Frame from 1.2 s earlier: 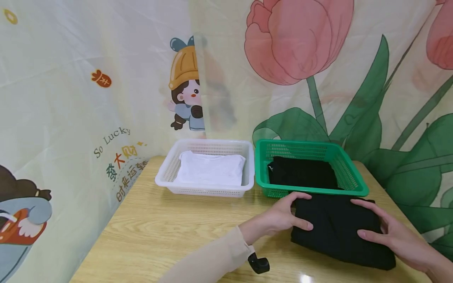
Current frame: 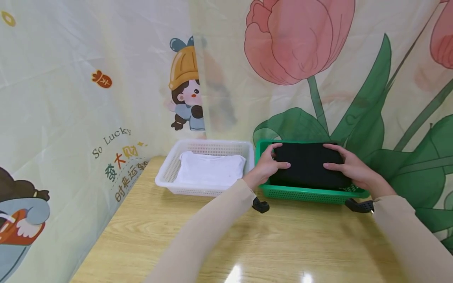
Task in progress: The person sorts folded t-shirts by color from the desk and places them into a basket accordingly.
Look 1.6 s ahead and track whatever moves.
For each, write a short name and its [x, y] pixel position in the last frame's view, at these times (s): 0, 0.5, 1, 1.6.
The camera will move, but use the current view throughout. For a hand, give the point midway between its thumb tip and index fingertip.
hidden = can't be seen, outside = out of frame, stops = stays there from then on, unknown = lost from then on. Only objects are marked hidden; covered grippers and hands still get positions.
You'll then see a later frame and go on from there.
folded black t-shirt: [309, 165] [306, 169] [305, 172] [304, 173]
left hand: [286, 154] [285, 158] [284, 163] [285, 166]
right hand: [324, 153] [319, 160] [319, 165] [317, 169]

